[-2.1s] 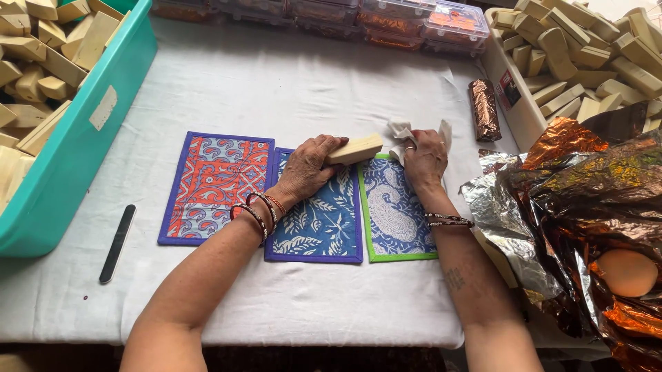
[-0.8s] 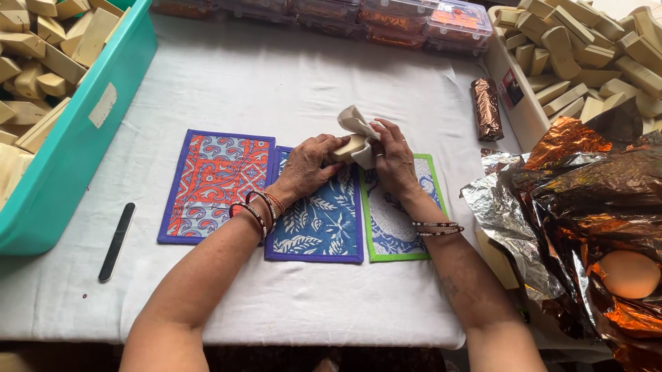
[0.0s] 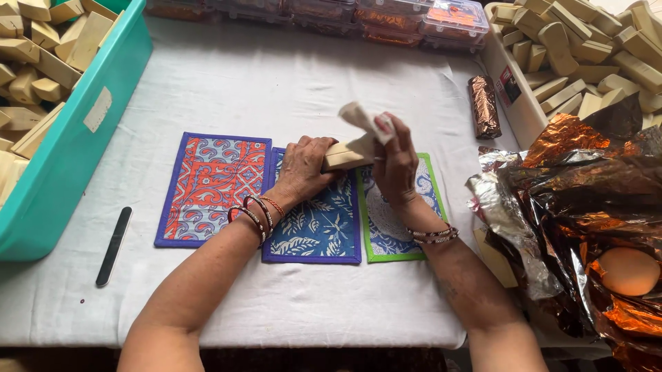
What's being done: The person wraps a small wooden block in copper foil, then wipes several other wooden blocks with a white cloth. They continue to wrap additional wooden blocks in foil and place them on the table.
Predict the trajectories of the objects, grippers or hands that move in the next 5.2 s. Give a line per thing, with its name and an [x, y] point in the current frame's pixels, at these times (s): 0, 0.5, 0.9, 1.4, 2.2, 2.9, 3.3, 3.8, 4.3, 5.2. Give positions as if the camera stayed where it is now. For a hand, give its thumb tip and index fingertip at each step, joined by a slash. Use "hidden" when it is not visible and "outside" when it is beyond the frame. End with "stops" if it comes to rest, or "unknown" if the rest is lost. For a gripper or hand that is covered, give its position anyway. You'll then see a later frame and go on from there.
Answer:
pair of pale wooden blocks: [346, 155] [342, 154] [362, 151] [349, 156] [344, 154] [352, 157] [341, 150] [342, 153] [340, 153] [350, 157]
white cloth: [365, 128] [358, 139] [321, 153] [393, 120] [413, 125] [418, 115] [412, 120] stops
left hand: [339, 175]/[332, 140] [335, 174]/[326, 117] [340, 175]/[332, 129] [340, 180]/[330, 118] [335, 169]/[333, 134] [344, 172]/[336, 136] [338, 168]/[339, 133] [338, 169]/[336, 137] [338, 164]/[337, 133] [338, 151]/[334, 137]
right hand: [376, 139]/[377, 121] [367, 147]/[366, 136] [346, 164]/[340, 144] [400, 134]/[402, 115] [348, 166]/[354, 136] [390, 130]/[400, 118] [352, 167]/[349, 135] [344, 167]/[346, 138] [346, 164]/[346, 139] [385, 132]/[383, 119]

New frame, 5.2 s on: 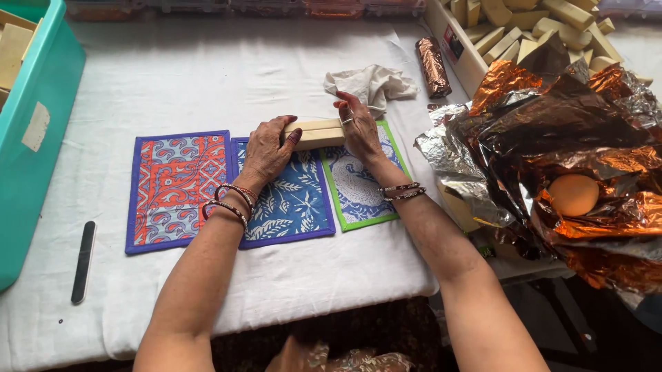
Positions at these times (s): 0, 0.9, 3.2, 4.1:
copper and silver foil sheet: hidden hidden [559, 87] [277, 92]
left hand: [300, 130]/[294, 117] [299, 129]/[295, 117] [298, 133]/[293, 119] [243, 106]/[245, 94]
right hand: [342, 103]/[339, 91] [659, 163]/[625, 167] [568, 88]/[583, 76] [315, 133]/[308, 124]

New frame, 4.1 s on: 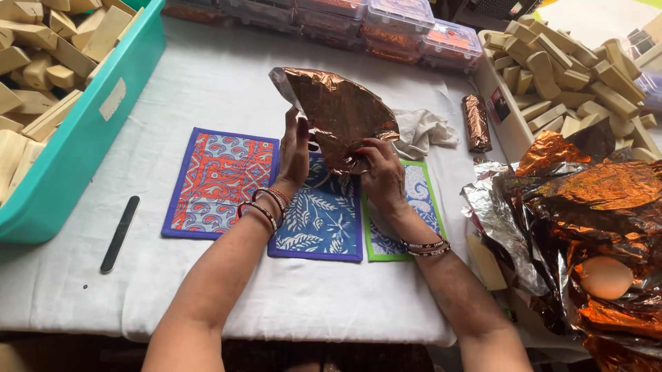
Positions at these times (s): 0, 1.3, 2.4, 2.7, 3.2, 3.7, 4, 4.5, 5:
pair of pale wooden blocks: hidden [383, 136] [353, 151] [384, 138] [383, 140] [380, 139] [384, 138] [348, 161] [342, 167]
copper and silver foil sheet: [337, 114] [306, 115] [341, 136] [357, 144] [355, 147] [350, 140] [342, 151] [347, 139] [347, 139]
left hand: [304, 120]/[304, 109] [320, 152]/[330, 138] [362, 189]/[366, 171] [340, 169]/[338, 147] [351, 190]/[352, 167] [346, 162]/[344, 161] [364, 194]/[363, 178] [329, 131]/[344, 129] [323, 124]/[343, 135]
right hand: [364, 159]/[360, 149] [372, 145]/[395, 127] [349, 167]/[368, 139] [374, 143]/[397, 132] [373, 144]/[397, 135] [369, 147]/[393, 133] [372, 142]/[398, 130] [338, 179]/[363, 154] [341, 184]/[343, 156]

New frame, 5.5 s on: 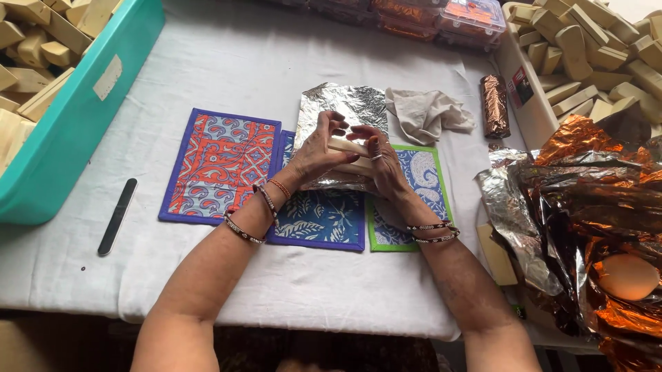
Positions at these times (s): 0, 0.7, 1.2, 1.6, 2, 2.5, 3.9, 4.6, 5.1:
left hand: [358, 157]/[342, 117] [337, 171]/[342, 170] [336, 152]/[339, 145] [336, 142]/[335, 140] [342, 132]/[338, 127] [355, 164]/[347, 149] [339, 148]/[335, 140] [335, 162]/[332, 140] [325, 162]/[331, 136]
right hand: [373, 138]/[353, 131] [367, 147]/[350, 140] [341, 170]/[345, 143] [350, 154]/[344, 141] [354, 147]/[350, 149] [357, 143]/[359, 140] [359, 148]/[355, 138] [380, 134]/[381, 133] [349, 161]/[350, 144]

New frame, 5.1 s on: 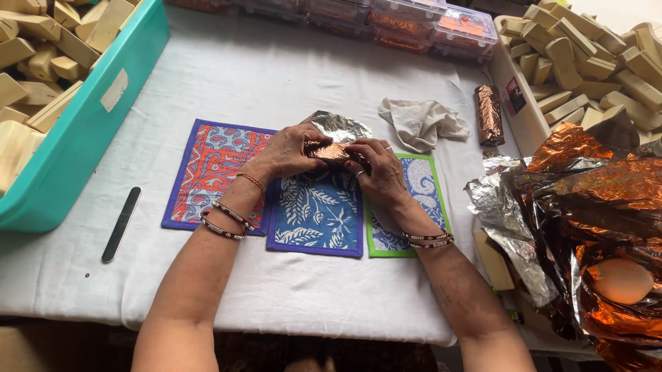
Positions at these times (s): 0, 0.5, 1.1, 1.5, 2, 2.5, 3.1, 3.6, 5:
copper and silver foil sheet: [336, 141] [338, 148] [340, 148] [327, 147] [340, 151] [339, 156] [346, 154] [336, 158] [338, 153]
left hand: [325, 165]/[330, 141] [326, 152]/[324, 145] [334, 158]/[339, 144] [295, 122]/[283, 125] [333, 163]/[336, 142] [331, 151]/[328, 147] [333, 170]/[329, 149] [329, 162]/[328, 146] [322, 149]/[327, 141]
right hand: [348, 164]/[349, 148] [355, 149]/[355, 148] [350, 161]/[353, 138] [349, 171]/[348, 144] [351, 170]/[348, 142] [353, 153]/[353, 144] [375, 143]/[375, 137] [355, 156]/[354, 148] [365, 145]/[363, 143]

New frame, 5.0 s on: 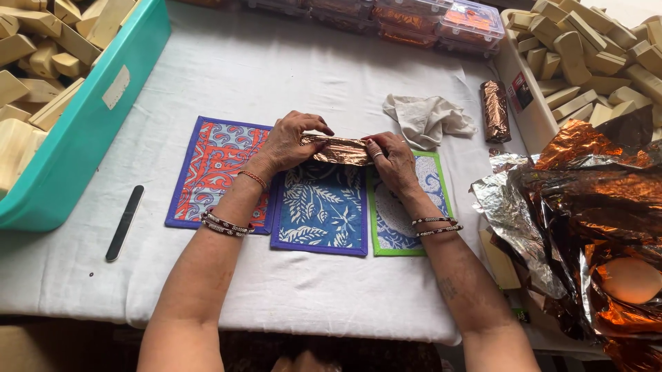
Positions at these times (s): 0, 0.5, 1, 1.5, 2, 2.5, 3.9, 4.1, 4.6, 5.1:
white cloth: [426, 119] [426, 119] [426, 119] [426, 119] [426, 119] [426, 119] [397, 104] [350, 107] [332, 102] [332, 102]
copper and silver foil sheet: [340, 151] [340, 146] [338, 145] [349, 149] [338, 146] [416, 100] [454, 97] [437, 94] [348, 146] [345, 142]
left hand: [325, 147]/[330, 138] [322, 158]/[328, 145] [320, 151]/[328, 141] [323, 155]/[329, 145] [324, 155]/[330, 145] [324, 150]/[324, 121] [355, 94]/[354, 94] [306, 109]/[301, 92] [348, 155]/[349, 109] [326, 150]/[332, 143]
right hand: [368, 142]/[365, 141] [357, 164]/[354, 143] [357, 156]/[357, 133] [419, 131]/[428, 105] [358, 169]/[348, 140] [409, 129]/[423, 112] [444, 120]/[452, 114] [432, 122]/[443, 111] [366, 164]/[359, 140] [365, 162]/[360, 141]

